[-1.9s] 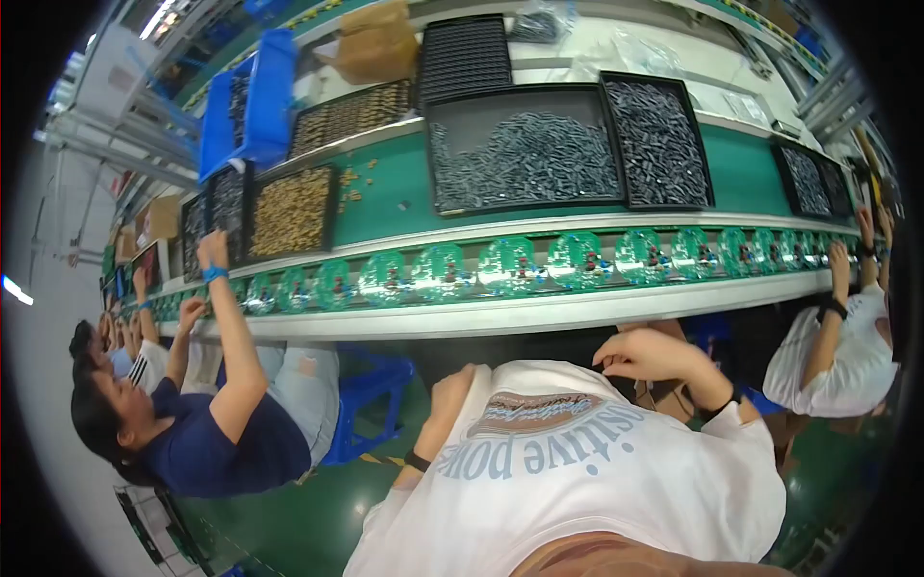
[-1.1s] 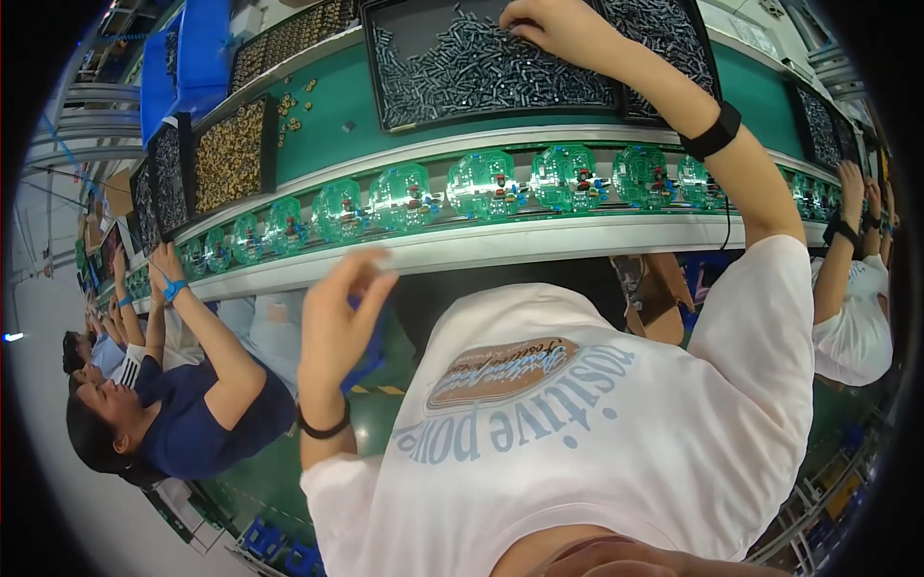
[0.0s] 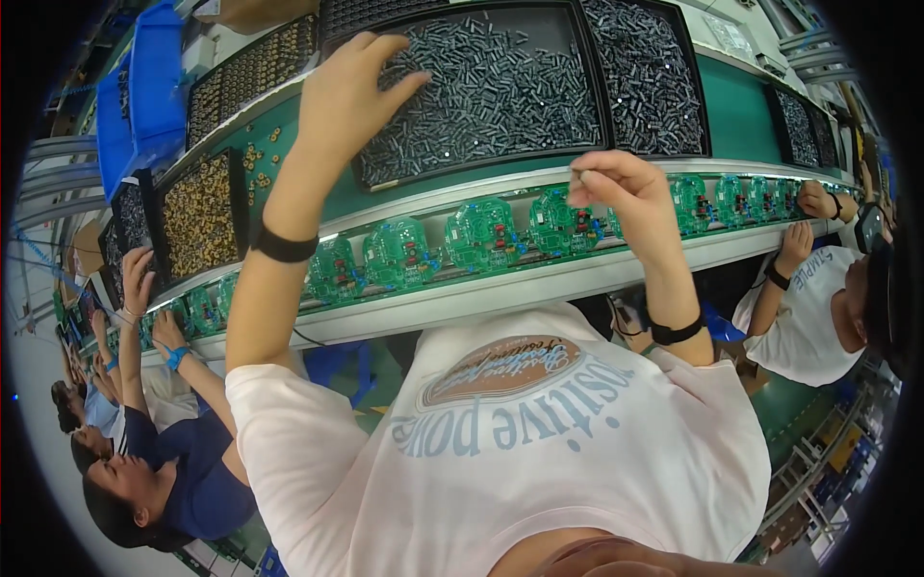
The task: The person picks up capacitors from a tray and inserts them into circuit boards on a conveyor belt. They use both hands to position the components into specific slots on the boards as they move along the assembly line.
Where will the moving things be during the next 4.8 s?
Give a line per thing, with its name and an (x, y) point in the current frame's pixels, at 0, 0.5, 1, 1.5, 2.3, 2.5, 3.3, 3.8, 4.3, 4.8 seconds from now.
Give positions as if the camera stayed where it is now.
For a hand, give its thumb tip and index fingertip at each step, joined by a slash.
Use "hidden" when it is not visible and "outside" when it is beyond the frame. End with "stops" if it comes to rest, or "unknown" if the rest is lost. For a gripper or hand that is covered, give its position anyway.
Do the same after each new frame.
small dark capacitor: (576, 175) (548, 188) (488, 203) (485, 204) hidden hidden hidden hidden hidden hidden
small dark capacitor: hidden hidden hidden (408, 189) (404, 216) (404, 222) (401, 218) (407, 214) hidden hidden
small black capacitor: hidden hidden hidden hidden hidden hidden (575, 209) (574, 205) (568, 214) (572, 228)
left hand: (421, 74)/(409, 41) (441, 84)/(443, 73) (449, 84)/(451, 76) (393, 190)/(404, 177) unknown
right hand: (586, 173)/(568, 158) (555, 190)/(540, 174) (501, 204)/(496, 198) (492, 205)/(494, 198) (497, 66)/(500, 54) (512, 68)/(513, 52) (579, 217)/(574, 202) (576, 213)/(574, 198) (576, 218)/(563, 204) (579, 227)/(569, 217)

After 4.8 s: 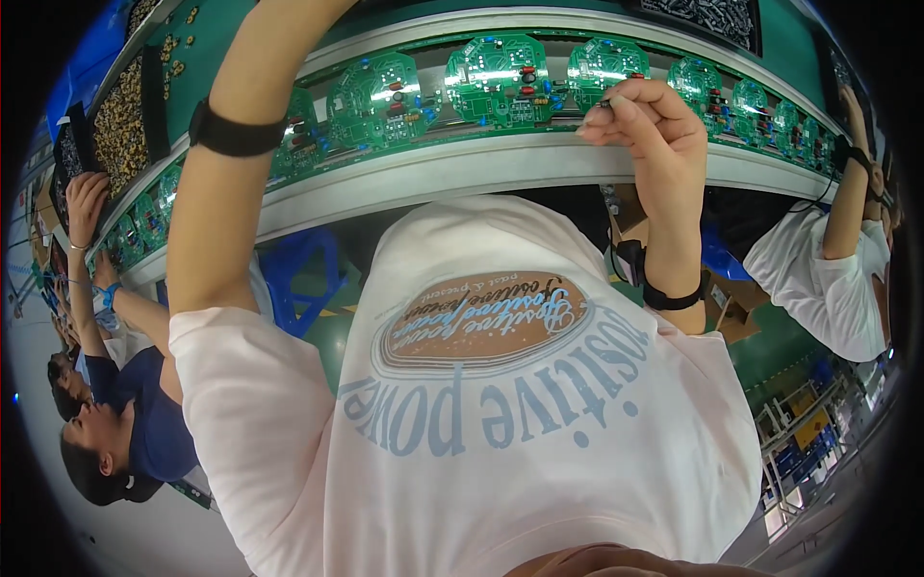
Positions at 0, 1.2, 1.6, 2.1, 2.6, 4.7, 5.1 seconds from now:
small black capacitor: (605, 104) (523, 114) (526, 120) (521, 117) (524, 115) hidden hidden
small dark capacitor: hidden (363, 107) (367, 133) (371, 139) (371, 136) hidden hidden
left hand: outside (343, 114)/(352, 94) (352, 145)/(361, 125) (356, 148)/(363, 127) (355, 148)/(359, 128) (398, 152)/(407, 133) outside
right hand: (616, 104)/(601, 87) (540, 121)/(534, 111) (541, 121)/(536, 111) (539, 117)/(533, 106) (542, 118)/(536, 104) outside (693, 56)/(679, 47)

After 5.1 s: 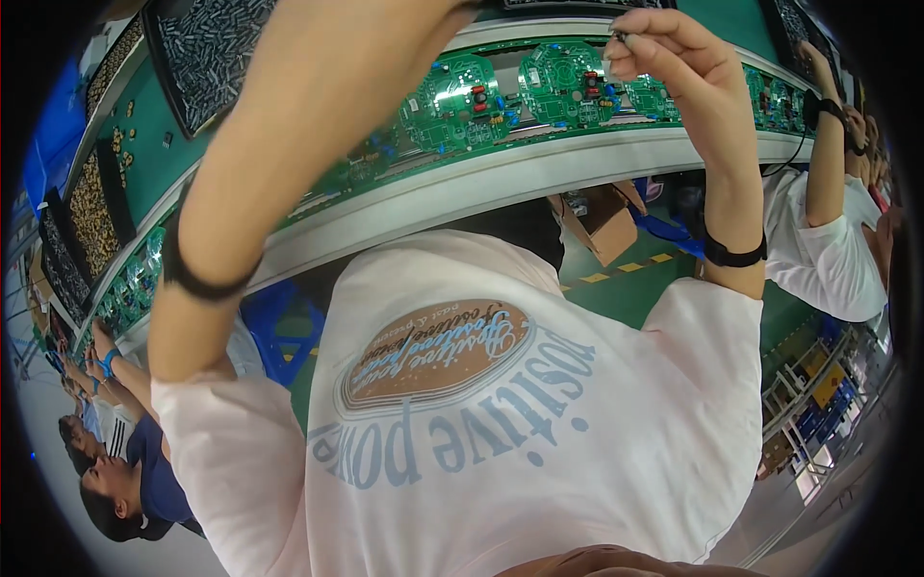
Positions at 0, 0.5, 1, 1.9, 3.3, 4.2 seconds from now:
small black capacitor: (621, 36) (602, 70) (526, 79) (534, 83) (545, 82) (553, 72)
left hand: (445, 18)/outside outside outside (427, 91)/(457, 74) (363, 104)/(389, 92) (409, 96)/(418, 77)
right hand: (637, 43)/(619, 35) (618, 78)/(598, 64) (534, 78)/(543, 67) (539, 74)/(549, 61) (574, 94)/(581, 81) (574, 80)/(571, 65)

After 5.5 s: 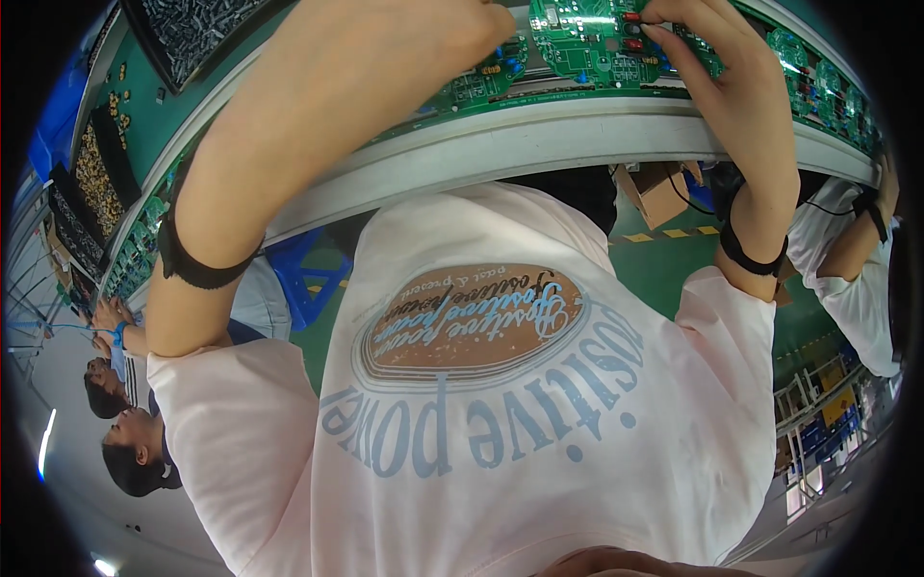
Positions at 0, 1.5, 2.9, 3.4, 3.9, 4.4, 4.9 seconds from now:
small dark capacitor: hidden hidden (395, 38) (401, 31) (392, 28) (379, 33) (351, 42)
small dark capacitor: hidden hidden (258, 121) (245, 120) (243, 118) (260, 97) (269, 88)
left hand: (463, 45)/(468, 36) outside (242, 139)/(253, 118) (227, 136)/(253, 107) (231, 134)/(240, 109) (242, 113)/(248, 97) (253, 100)/(255, 86)

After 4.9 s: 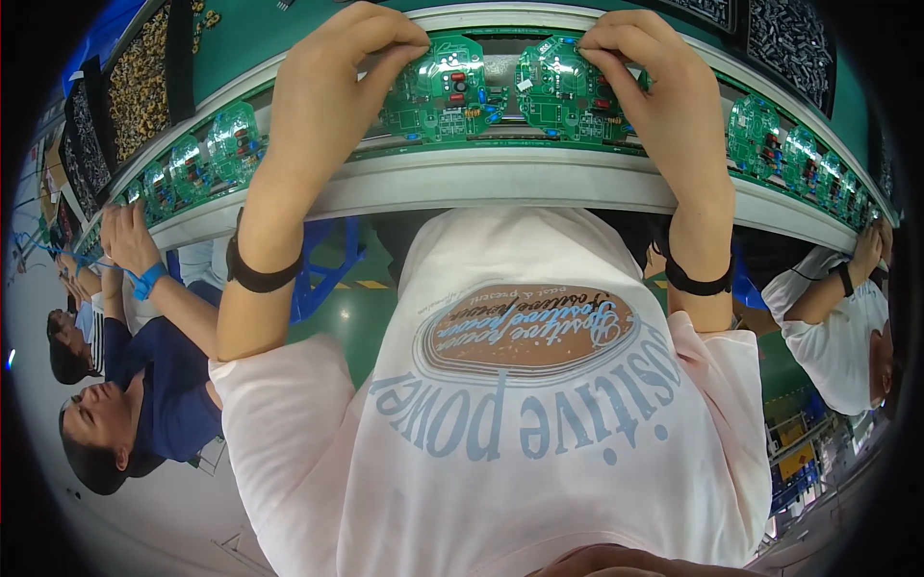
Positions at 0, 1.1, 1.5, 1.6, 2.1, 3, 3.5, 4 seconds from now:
small white connector: (524, 85) (524, 85) (543, 86) (542, 85) (593, 67) (590, 67) (577, 76) hidden
left hand: (406, 49)/(415, 36) (426, 50)/(433, 37) (418, 51)/(424, 35) (410, 51)/(415, 38) (422, 48)/(430, 35) (459, 53)/(453, 37) outside unknown
right hand: (587, 45)/(592, 39) (602, 56)/(608, 45) (562, 90)/(564, 78) (554, 90)/(547, 72) (602, 82)/(591, 58) (599, 77)/(603, 66) (585, 84)/(588, 68) (649, 82)/(641, 52)

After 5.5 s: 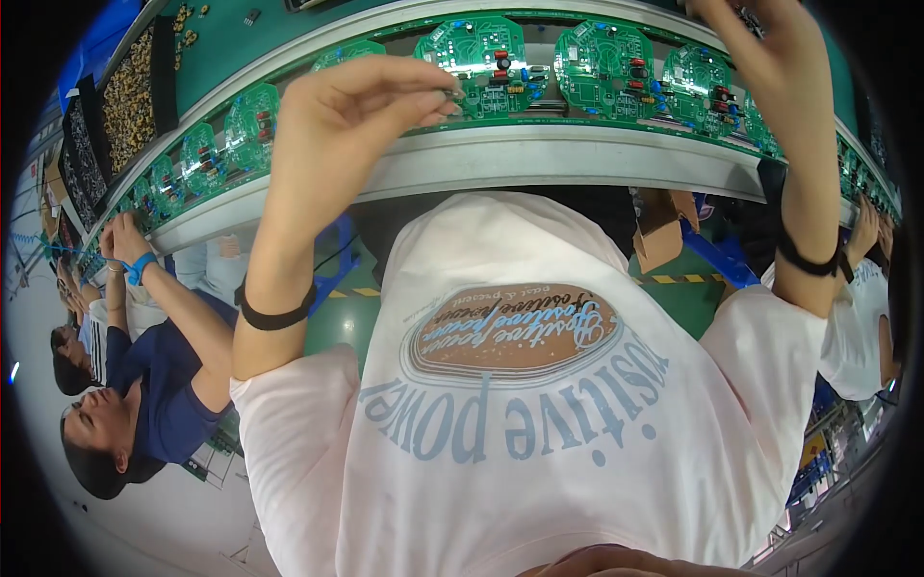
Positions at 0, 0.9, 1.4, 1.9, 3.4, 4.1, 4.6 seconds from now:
small dark capacitor: (450, 94) (483, 114) (496, 114) (500, 110) hidden hidden hidden
small black capacitor: hidden (688, 95) (684, 105) (689, 106) (676, 127) hidden hidden
left hand: (428, 99)/(448, 78) (469, 119)/(469, 110) (478, 119)/(480, 111) (485, 112)/(484, 109) (544, 121)/(545, 117) (539, 136)/(545, 109) (520, 97)/(529, 66)
right hand: outside (703, 107)/(687, 82) (701, 120)/(689, 96) (708, 123)/(702, 100) (692, 134)/(690, 118) (716, 126)/(705, 104) outside

